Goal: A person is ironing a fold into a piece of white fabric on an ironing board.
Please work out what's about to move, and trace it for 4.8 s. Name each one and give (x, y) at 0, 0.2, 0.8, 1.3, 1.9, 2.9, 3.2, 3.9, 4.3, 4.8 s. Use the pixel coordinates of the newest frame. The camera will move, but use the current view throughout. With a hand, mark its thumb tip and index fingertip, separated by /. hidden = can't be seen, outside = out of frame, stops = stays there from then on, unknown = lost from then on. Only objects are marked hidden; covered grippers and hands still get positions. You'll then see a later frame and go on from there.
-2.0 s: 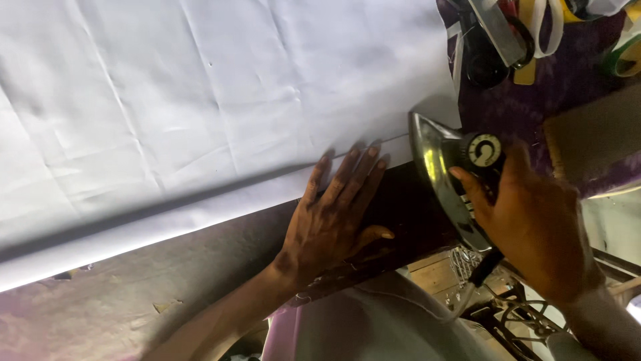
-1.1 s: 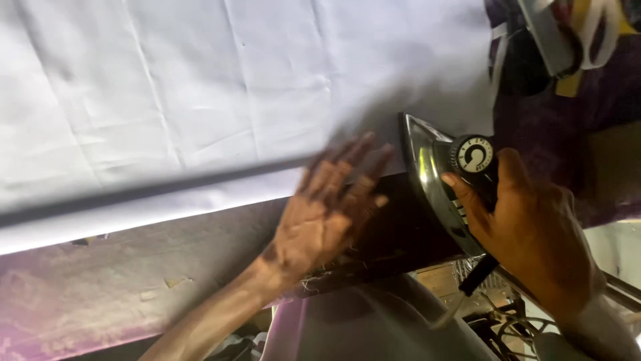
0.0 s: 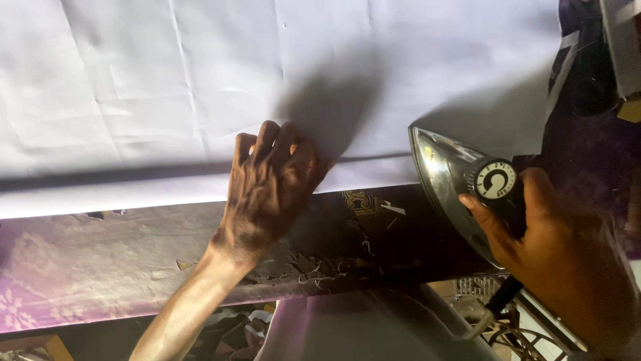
metal clothes iron with black handle and dial: (476, 196) (449, 182) (422, 184) (514, 205) (443, 211) (385, 195) (423, 208) (503, 211) (379, 203) (389, 203)
left hand: (326, 151)/(310, 156) (325, 152)/(309, 158) (329, 157)/(303, 159) (328, 159)/(309, 158) (332, 160)/(306, 160) (289, 165)/(261, 164) (288, 162)/(263, 160) (293, 158)/(268, 161) (277, 171)/(253, 165) (220, 172)/(202, 175)
right hand: (468, 210)/(525, 213) (446, 201)/(501, 200) (425, 204)/(467, 197) (509, 208)/(564, 204) (445, 233)/(488, 223) (381, 217)/(432, 220) (413, 224)/(465, 227) (500, 225)/(544, 197) (370, 222)/(422, 229) (379, 211)/(440, 221)

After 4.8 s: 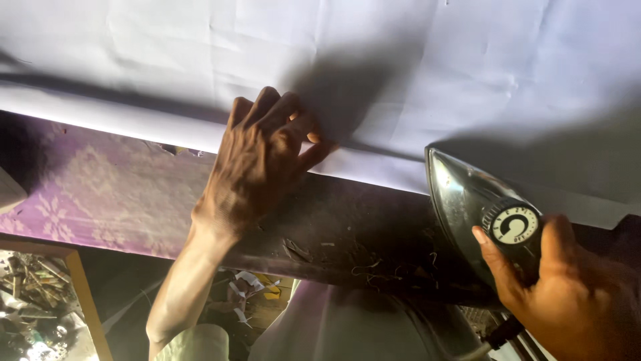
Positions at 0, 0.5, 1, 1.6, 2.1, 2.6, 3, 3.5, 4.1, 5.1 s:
metal clothes iron with black handle and dial: (491, 223) (507, 217) (467, 195) (437, 188) (432, 190) (397, 181) (389, 183) (356, 170) (361, 166) (283, 154)
left hand: (335, 141)/(313, 139) (334, 130)/(307, 136) (326, 126)/(303, 133) (328, 137)/(297, 135) (270, 140)/(246, 128) (266, 137)/(241, 131) (267, 137)/(240, 130) (167, 127)/(150, 125) (172, 124)/(145, 124) (172, 123)/(142, 125)
right hand: (477, 228)/(551, 259) (490, 231)/(541, 239) (452, 223)/(496, 200) (423, 225)/(467, 189) (420, 220)/(464, 197) (388, 212)/(434, 199) (375, 209)/(422, 197) (345, 202)/(390, 185) (353, 203)/(397, 188) (273, 178)/(309, 154)

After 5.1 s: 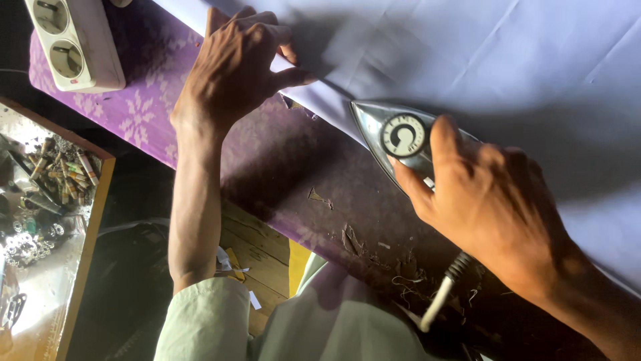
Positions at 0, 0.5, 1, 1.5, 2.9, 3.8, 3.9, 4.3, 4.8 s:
metal clothes iron with black handle and dial: (421, 148) (390, 146) (399, 172) (473, 236) (587, 316) (614, 344) (600, 307) (492, 211) (484, 208)
left hand: (321, 81)/(289, 70) (316, 84)/(291, 69) (320, 86)/(295, 59) (381, 209)/(410, 163) (454, 302)/(495, 209) (429, 285)/(470, 195) (422, 279)/(461, 193) (368, 172)/(391, 130) (312, 71)/(290, 55)
right hand: (399, 165)/(447, 158) (372, 162)/(411, 127) (382, 182)/(419, 147) (453, 247)/(506, 249) (581, 319)/(609, 329) (576, 354)/(598, 328) (590, 313)/(632, 319) (481, 229)/(532, 219) (473, 230)/(521, 225)

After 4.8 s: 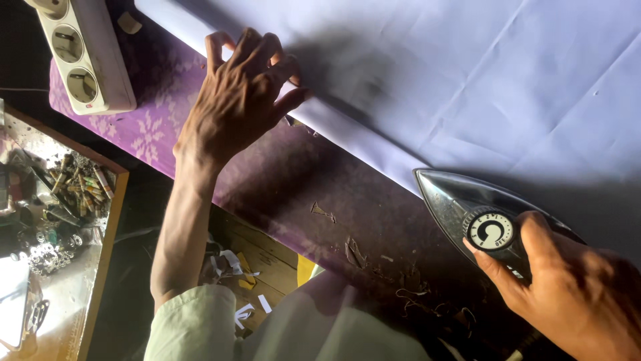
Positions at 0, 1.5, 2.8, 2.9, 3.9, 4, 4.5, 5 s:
metal clothes iron with black handle and dial: (489, 226) (418, 165) (334, 136) (337, 144) (377, 190) (391, 204) (433, 233) (379, 154)
left hand: (313, 95)/(291, 80) (310, 96)/(287, 79) (289, 84)/(274, 68) (289, 85)/(272, 68) stops
right hand: (477, 249)/(527, 244) (405, 184)/(446, 163) (317, 139)/(353, 125) (317, 147)/(354, 132) (357, 192)/(394, 183) (374, 208)/(415, 200) (421, 249)/(474, 244) (356, 151)/(399, 143)

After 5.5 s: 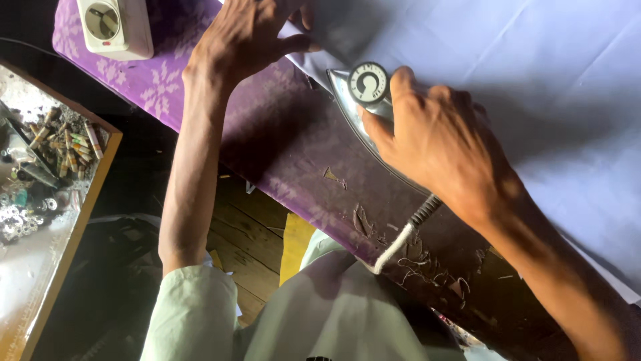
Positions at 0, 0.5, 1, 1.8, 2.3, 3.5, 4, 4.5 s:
metal clothes iron with black handle and dial: (386, 112) (361, 108) (449, 203) (487, 217) (539, 254) outside (594, 323) (560, 258)
left hand: (315, 50)/(298, 30) (316, 48)/(300, 25) (324, 52)/(307, 28) (388, 148)/(406, 91) (418, 190)/(439, 116) (614, 261)/outside outside (353, 41)/(361, 17)
right hand: (360, 107)/(403, 96) (343, 102)/(384, 101) (437, 198)/(475, 210) (484, 229)/(513, 230) (536, 259)/(559, 269) outside unknown

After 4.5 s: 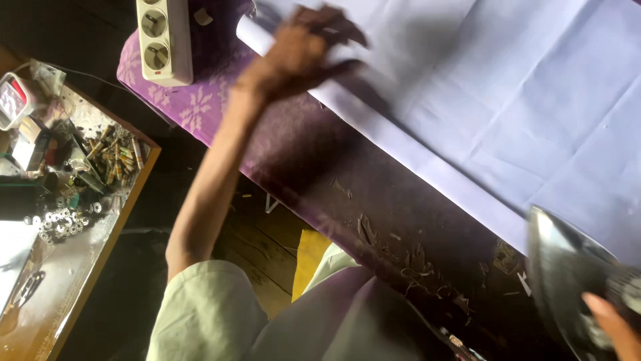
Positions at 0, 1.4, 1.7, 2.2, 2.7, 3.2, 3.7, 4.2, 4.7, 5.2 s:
metal clothes iron with black handle and dial: (586, 286) (423, 156) (402, 134) (391, 125) (376, 117) (362, 117) (406, 181) (417, 154) (569, 295) outside
left hand: (368, 73)/(375, 54) (303, 67)/(289, 55) (302, 68)/(289, 55) (299, 59)/(291, 54) (298, 59)/(289, 54) (297, 60)/(292, 49) (305, 61)/(291, 48) (362, 113)/(382, 74) (392, 132)/(420, 92) (415, 137)/(443, 92)
right hand: outside/(634, 279) (415, 174)/(456, 167) (389, 148)/(425, 143) (377, 133)/(412, 132) (366, 122)/(393, 119) (345, 120)/(373, 117) (393, 185)/(427, 188) (410, 163)/(438, 157) (577, 289)/(590, 301) outside

